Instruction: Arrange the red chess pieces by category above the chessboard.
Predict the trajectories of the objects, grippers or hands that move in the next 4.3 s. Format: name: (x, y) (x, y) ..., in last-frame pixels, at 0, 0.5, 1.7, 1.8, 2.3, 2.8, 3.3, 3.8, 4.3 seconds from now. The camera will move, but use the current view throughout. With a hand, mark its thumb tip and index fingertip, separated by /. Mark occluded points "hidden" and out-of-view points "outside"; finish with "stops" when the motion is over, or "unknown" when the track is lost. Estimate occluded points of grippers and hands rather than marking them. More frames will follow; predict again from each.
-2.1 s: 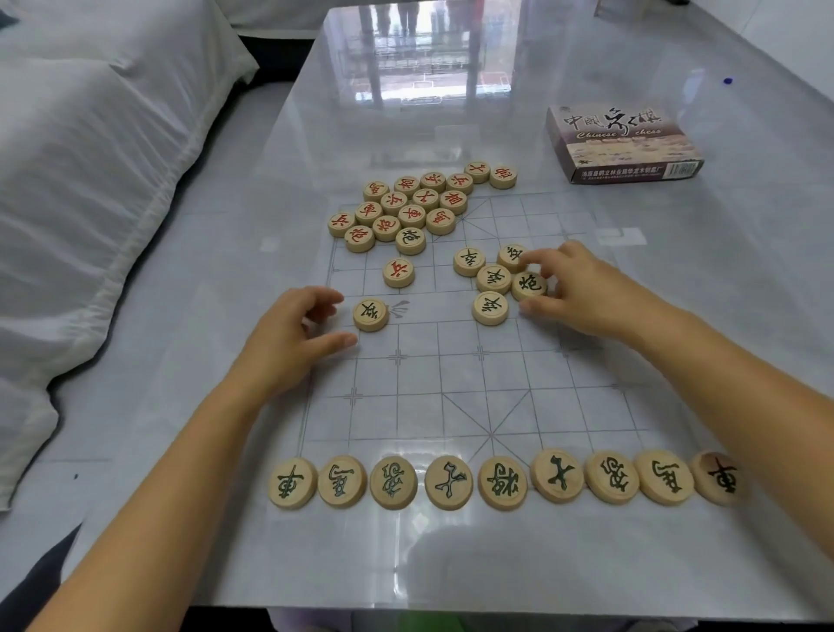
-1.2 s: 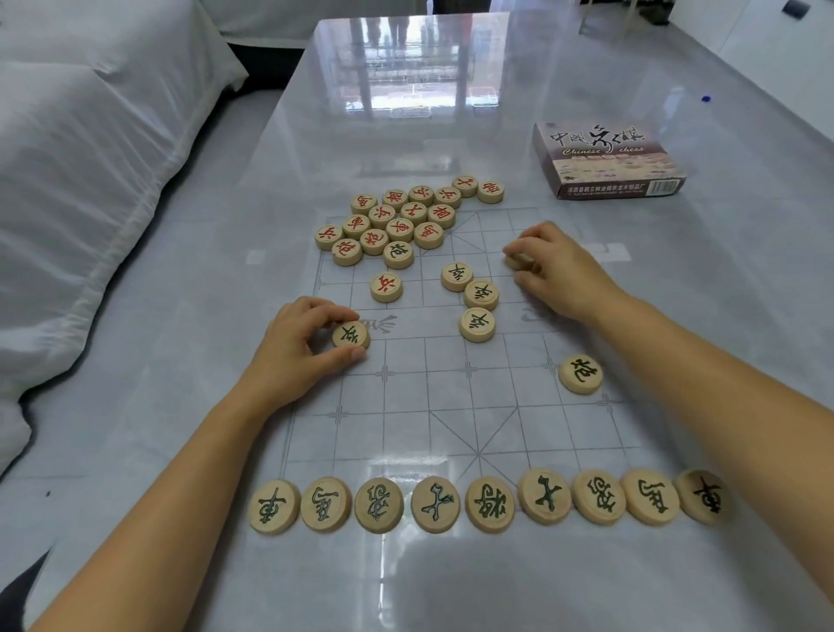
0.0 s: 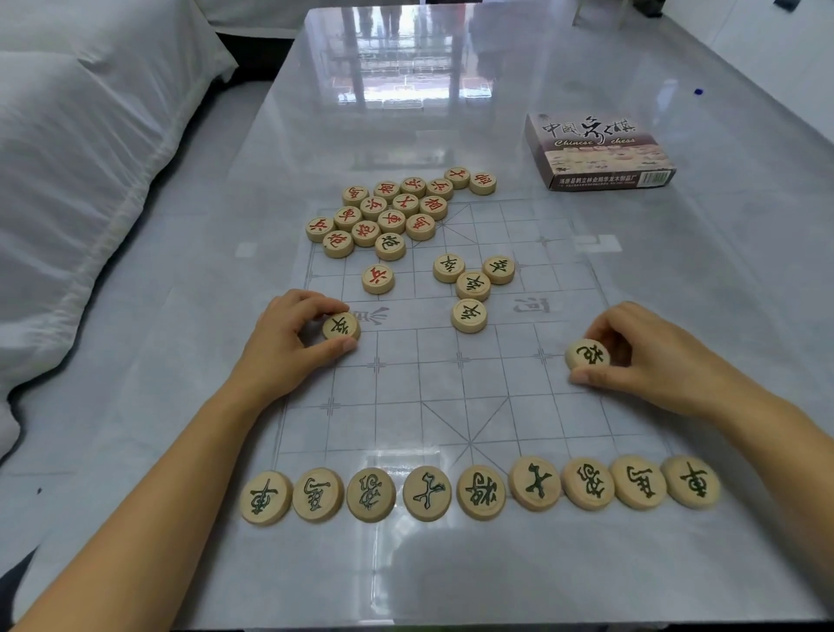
black cannon chess piece: (588, 356) (597, 385) stops
black cannon chess piece: (390, 245) (390, 245) (370, 300) (345, 380) (331, 395) stops
black soldier chess piece: (341, 327) (340, 327) (342, 332) (342, 332) (342, 332) (342, 332) (342, 332) (343, 329) (381, 305)
black soldier chess piece: (469, 314) (469, 314) (469, 314) (469, 314) (469, 314) (469, 314) (469, 314) (482, 319) (627, 343)
left hand: (353, 340)/(349, 307) (353, 342)/(348, 307) (367, 319)/(380, 282) (334, 392)/(362, 354) (338, 416)/(339, 374) (326, 419)/(339, 368) (326, 373)/(320, 340) (343, 350)/(350, 304) (389, 324)/(384, 287)
right hand: (568, 376)/(583, 344) (591, 417)/(585, 372) (610, 404)/(592, 363) (607, 404)/(591, 362) (604, 407)/(590, 366) (601, 406)/(590, 368) (610, 374)/(591, 342) (466, 315)/(487, 293) (614, 364)/(624, 331)

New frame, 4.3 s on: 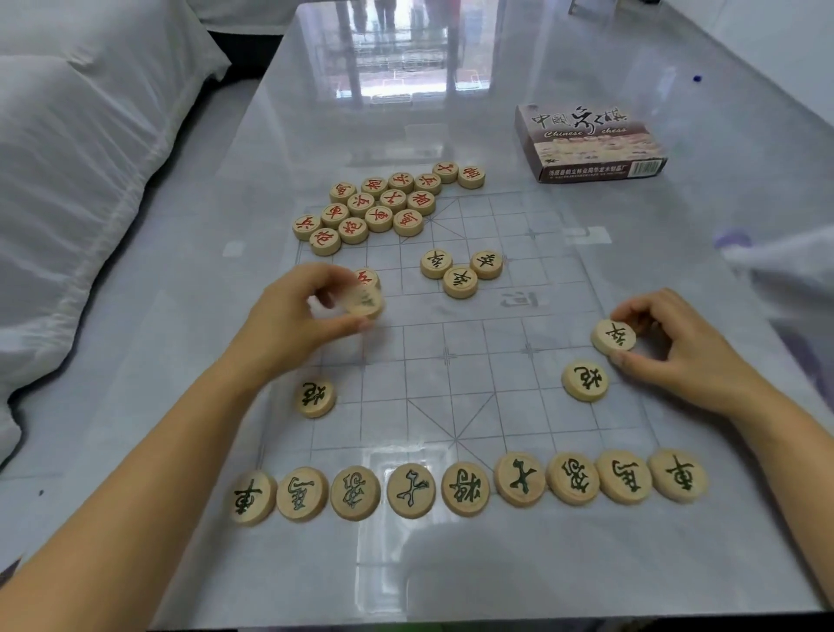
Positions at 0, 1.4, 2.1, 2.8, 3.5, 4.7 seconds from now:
black soldier chess piece: (364, 302) (526, 347) stops
black soldier chess piece: (460, 280) (460, 280) (430, 341) (362, 345) (363, 349) (363, 353)
black soldier chess piece: (486, 263) (486, 263) (477, 305) (445, 348) stops
left hand: (373, 322)/(367, 285) (473, 284)/(455, 246) (456, 354)/(431, 314) (373, 362)/(380, 326) (371, 367)/(388, 324) (393, 356)/(351, 339)
right hand: (602, 357)/(611, 324) (607, 335)/(612, 304) (463, 315)/(475, 286) (426, 367)/(446, 333) stops

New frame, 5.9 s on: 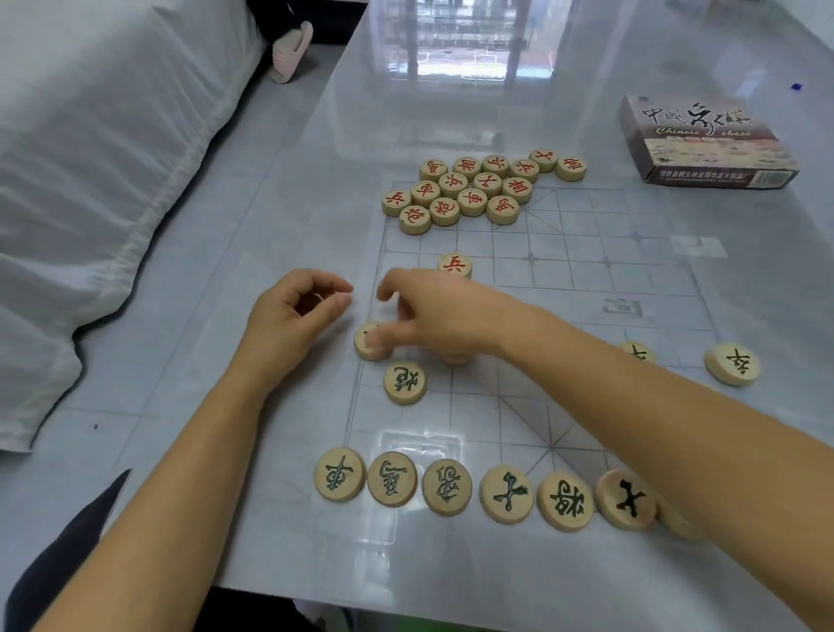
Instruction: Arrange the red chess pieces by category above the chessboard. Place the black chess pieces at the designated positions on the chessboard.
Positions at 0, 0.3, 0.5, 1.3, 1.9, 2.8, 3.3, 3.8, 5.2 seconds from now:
red general chess piece: (571, 168) (571, 168) (571, 168) (571, 168) (571, 168) (571, 168) (571, 166) hidden (587, 189)
red advisor chess piece: (543, 159) (543, 159) (543, 159) (543, 159) (543, 159) (543, 159) (543, 159) (555, 190) (609, 231)
red cannon chess piece: (414, 219) (414, 219) (414, 219) (414, 219) (414, 219) (414, 219) (422, 212) (429, 239) (429, 239)
red soldier chess piece: (396, 201) (396, 201) (396, 201) (396, 201) (396, 201) (399, 199) (401, 197) (399, 200) (413, 217)
red soldier chess piece: (495, 166) (495, 166) (495, 166) (495, 166) (495, 166) (495, 166) (495, 166) (495, 166) (583, 210)
left hand: (348, 297)/(353, 287) (382, 355)/(392, 313) (382, 354)/(388, 311) (382, 358)/(384, 311) (382, 358)/(378, 309) (439, 221)/(416, 196) (424, 196)/(405, 169) (395, 186)/(389, 161) (401, 208)/(420, 180)
right hand: (363, 333)/(376, 291) (586, 297)/(576, 283) (728, 330)/(706, 313) (705, 380)/(713, 335) (740, 371)/(722, 325) (805, 336)/(752, 317) (572, 164)/(558, 150) (550, 161)/(531, 145) (601, 163)/(579, 148)

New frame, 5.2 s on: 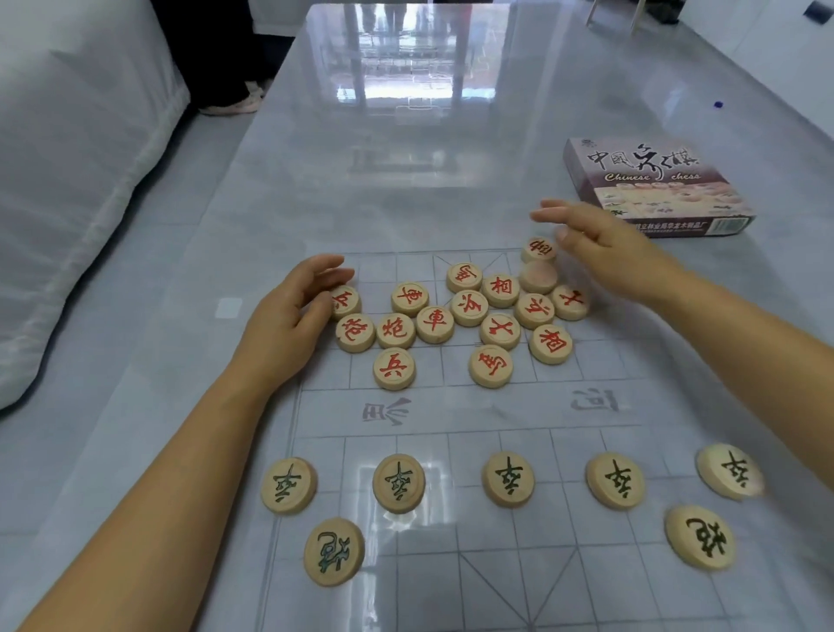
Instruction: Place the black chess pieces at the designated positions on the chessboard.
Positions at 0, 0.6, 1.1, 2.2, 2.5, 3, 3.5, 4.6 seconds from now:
red general chess piece: (540, 251) (573, 304) (574, 305) (475, 252) stops
red advisor chess piece: (569, 301) (601, 338) stops
red soldier chess piece: (343, 302) (360, 305) (370, 317) stops
red soldier chess piece: (538, 276) (556, 332) stops
left hand: (326, 295)/(346, 260) (330, 298)/(353, 271) (329, 292)/(344, 271) (336, 293)/(346, 281) stops
right hand: (553, 227)/(526, 208) (590, 282)/(557, 271) (627, 256)/(608, 248) (480, 238)/(474, 232) (478, 261)/(463, 234) (472, 261)/(470, 229) (473, 260)/(470, 225) (504, 294)/(498, 264)

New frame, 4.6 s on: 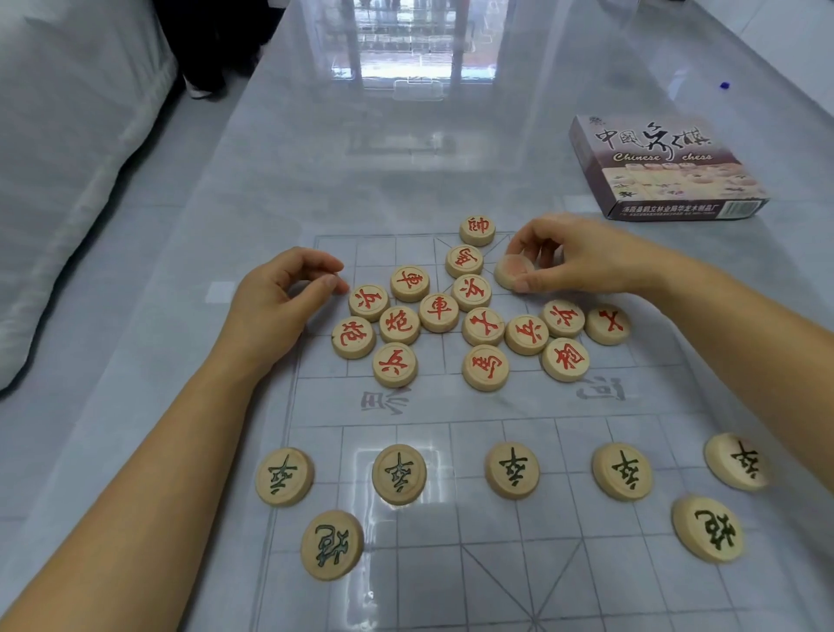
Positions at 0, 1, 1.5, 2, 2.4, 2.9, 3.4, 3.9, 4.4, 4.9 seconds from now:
red advisor chess piece: (482, 326) (475, 327) (514, 233) stops
red advisor chess piece: (607, 323) (607, 323) (607, 323) (607, 323) (607, 323) (607, 323) (608, 322) (521, 274) (424, 249) (429, 250)
red elephant chess piece: (513, 272) (506, 285) (502, 292) stops
red horse chess piece: (485, 367) (473, 374) (452, 368) stops
left hand: (332, 275)/(341, 264) (332, 274)/(341, 263) (331, 275)/(342, 264) (333, 276)/(341, 265) (332, 276)/(341, 263) (367, 289)/(363, 264) (469, 304)/(473, 263) (524, 263)/(531, 243) (431, 224)/(424, 208) (428, 250)/(442, 229)
right hand: (509, 278)/(502, 247) (452, 329)/(487, 308) (507, 250)/(507, 205) (506, 235)/(503, 205) (480, 244)/(477, 220) (602, 253)/(595, 243) (596, 335)/(593, 300) (523, 293)/(508, 226) (556, 255)/(550, 226) (516, 234)/(518, 203)

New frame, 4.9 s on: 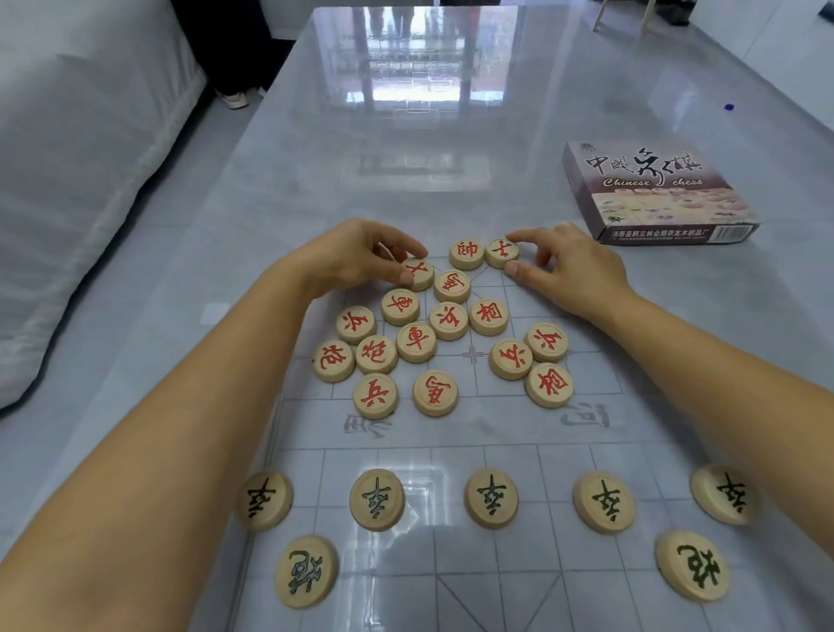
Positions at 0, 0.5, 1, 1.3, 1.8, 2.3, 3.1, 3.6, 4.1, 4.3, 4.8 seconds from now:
red advisor chess piece: (417, 274) (426, 252) stops
red elephant chess piece: (489, 315) (489, 315) (489, 315) (489, 315) (489, 315) (491, 315) (548, 261) (543, 253) stops
left hand: (415, 274)/(430, 254) (433, 250)/(427, 231) (432, 247)/(426, 228) (417, 244)/(413, 213) (373, 267)/(377, 266) (374, 265)/(376, 268) (374, 266)/(376, 269) (365, 264)/(373, 262) (344, 330)/(363, 300) (350, 332)/(360, 307) (329, 356)/(329, 326)
right hand: (504, 258)/(507, 227) (505, 257)/(507, 230) (504, 257)/(504, 229) (512, 250)/(520, 222) (545, 247)/(531, 259) (467, 322)/(487, 298) (531, 262)/(548, 246) (529, 253)/(545, 234) stops

